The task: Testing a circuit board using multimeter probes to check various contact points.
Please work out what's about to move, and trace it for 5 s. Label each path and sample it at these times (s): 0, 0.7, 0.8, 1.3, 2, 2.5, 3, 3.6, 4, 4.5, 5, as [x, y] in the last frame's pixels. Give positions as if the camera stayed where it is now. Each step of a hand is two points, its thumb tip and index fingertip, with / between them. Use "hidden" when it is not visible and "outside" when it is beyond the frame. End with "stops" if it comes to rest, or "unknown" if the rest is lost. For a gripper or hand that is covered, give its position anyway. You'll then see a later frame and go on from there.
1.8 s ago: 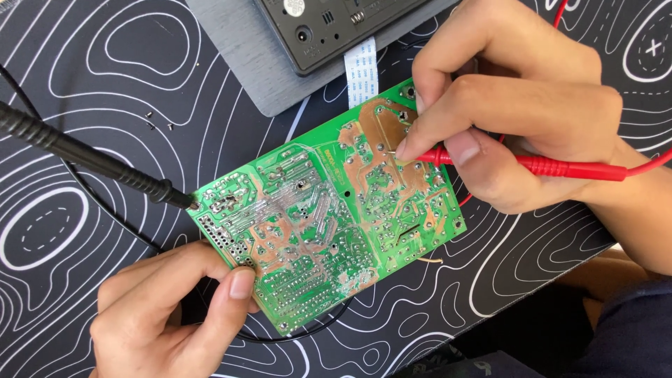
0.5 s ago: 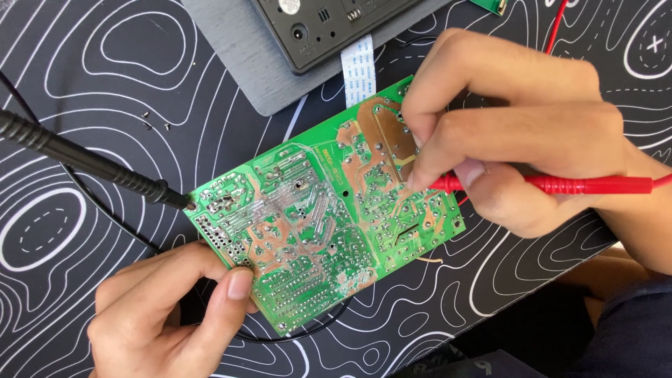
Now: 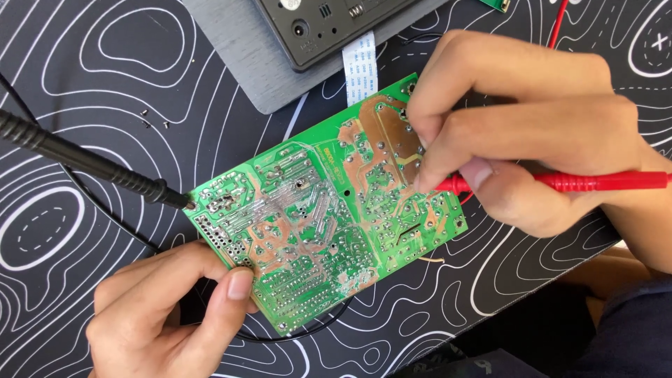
right hand: [471, 130]/[426, 187] [473, 131]/[426, 185] [472, 137]/[434, 192] [479, 121]/[426, 185] [473, 126]/[436, 186] [475, 131]/[431, 181] [474, 119]/[437, 181] [472, 129]/[434, 188] [471, 124]/[436, 186] [464, 135]/[434, 192] [470, 126]/[439, 182]

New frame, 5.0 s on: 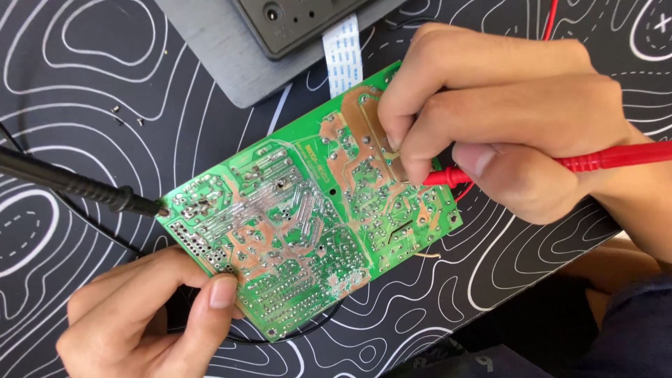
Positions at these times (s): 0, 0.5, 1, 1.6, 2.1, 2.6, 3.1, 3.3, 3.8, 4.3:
red multimeter probe: [552, 165] [545, 179] [547, 177] [539, 191] [539, 186] [540, 182] [543, 183] [546, 181] [531, 164] [479, 171]
left hand: [230, 274]/[229, 301] [231, 275]/[230, 302] [232, 272]/[224, 302] [232, 272]/[224, 302] [232, 272]/[231, 301] [232, 272]/[227, 302] [234, 273]/[223, 303] [236, 273]/[229, 307] [187, 245]/[217, 280] [68, 24]/[33, 217]
right hand: [463, 116]/[431, 177] [457, 124]/[424, 189] [459, 125]/[429, 186] [453, 128]/[421, 191] [452, 125]/[423, 191] [456, 125]/[423, 182] [456, 124]/[426, 186] [453, 129]/[427, 185] [409, 152]/[436, 160] [426, 185]/[401, 165]

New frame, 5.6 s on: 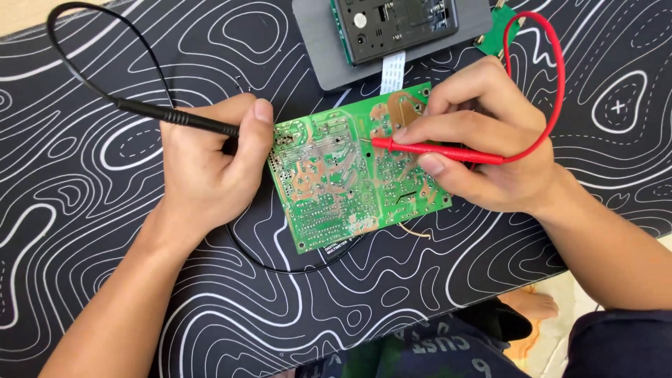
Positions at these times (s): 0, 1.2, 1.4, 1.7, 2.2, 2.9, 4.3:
red multimeter probe: [437, 150] [444, 170] [446, 173] [450, 171] [452, 162] [456, 165] [459, 173]
black multimeter probe: [185, 119] [177, 118] [177, 117] [176, 119] [176, 122] [169, 120] [183, 116]
left hand: [260, 103]/[235, 159] [257, 103]/[226, 161] [259, 103]/[228, 160] [259, 103]/[229, 160] [262, 104]/[232, 161] [251, 102]/[252, 162] [259, 102]/[229, 158]
right hand: [425, 154]/[402, 135] [432, 168]/[405, 157] [432, 169]/[407, 160] [434, 169]/[410, 159] [437, 159]/[413, 148] [440, 162]/[417, 153] [442, 172]/[417, 172]

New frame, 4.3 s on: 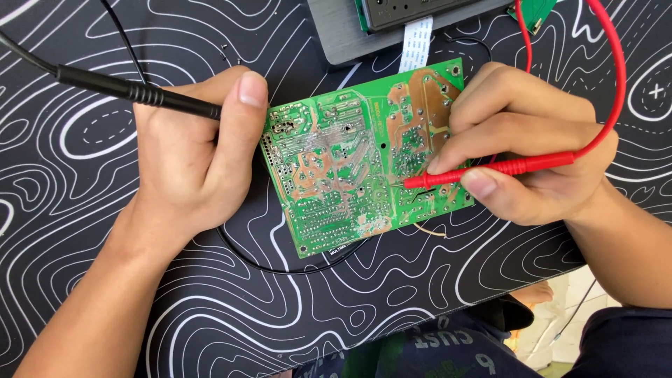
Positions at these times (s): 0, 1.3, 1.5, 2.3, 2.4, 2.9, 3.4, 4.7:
red multimeter probe: [489, 170] [493, 163] [495, 156] [493, 177] [492, 179] [480, 187] [472, 191] [481, 177]
right hand: [469, 169]/[437, 166] [471, 155]/[445, 147] [477, 147]/[448, 138] [470, 170]/[444, 164] [469, 170]/[443, 164] [458, 184]/[434, 170] [453, 192]/[425, 172] [458, 173]/[436, 157]

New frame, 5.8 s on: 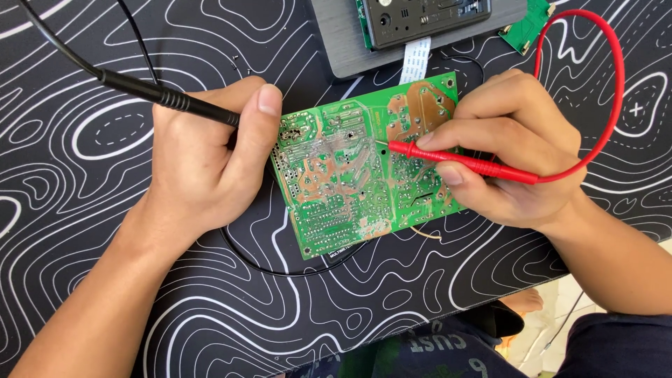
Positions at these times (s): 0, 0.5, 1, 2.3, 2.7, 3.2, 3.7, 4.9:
red multimeter probe: [462, 162] [460, 143] [456, 133] [420, 136] [412, 142] [431, 157] [438, 159] [443, 197]
black multimeter probe: [180, 102] [183, 100] [185, 98] [188, 93] [196, 95] [197, 79] hidden [227, 95]
left hand: [268, 91]/[232, 154] [268, 91]/[232, 154] [268, 89]/[232, 152] [268, 86]/[232, 150] [269, 86]/[239, 148] [265, 75]/[214, 138] [271, 61]/[223, 129] [282, 95]/[240, 158]
right hand: [449, 165]/[426, 139] [443, 144]/[426, 120] [440, 132]/[426, 107] [414, 148]/[390, 110] [405, 152]/[380, 115] [424, 165]/[402, 133] [427, 166]/[410, 129] [418, 201]/[414, 192]

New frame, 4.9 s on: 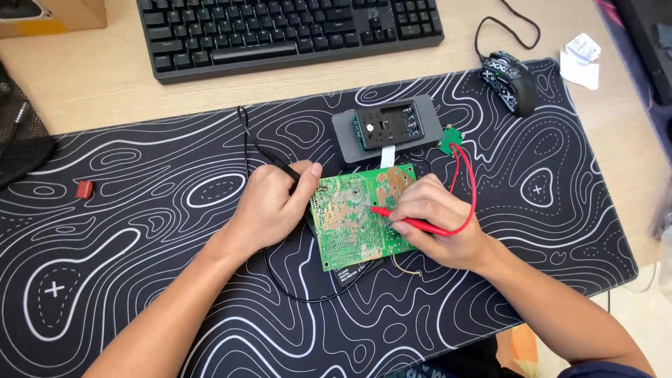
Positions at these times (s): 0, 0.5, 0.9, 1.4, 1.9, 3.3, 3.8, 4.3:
red multimeter probe: [410, 222] [402, 225] [418, 232] [412, 234] [417, 226] [434, 222] [434, 209] [455, 175]
black multimeter probe: [286, 168] [283, 168] [278, 162] [278, 162] [279, 163] [278, 160] [277, 160] [268, 156]
left hand: [316, 168]/[286, 205] [314, 167]/[289, 199] [310, 161]/[283, 196] [310, 161]/[283, 196] [311, 162]/[283, 198] [310, 161]/[284, 198] [309, 160]/[285, 195] [306, 158]/[280, 193]
right hand: [395, 225]/[392, 219] [405, 232]/[391, 222] [420, 233]/[401, 229] [413, 239]/[394, 232] [418, 232]/[400, 224] [435, 222]/[418, 223] [438, 205]/[420, 207] [455, 170]/[439, 171]

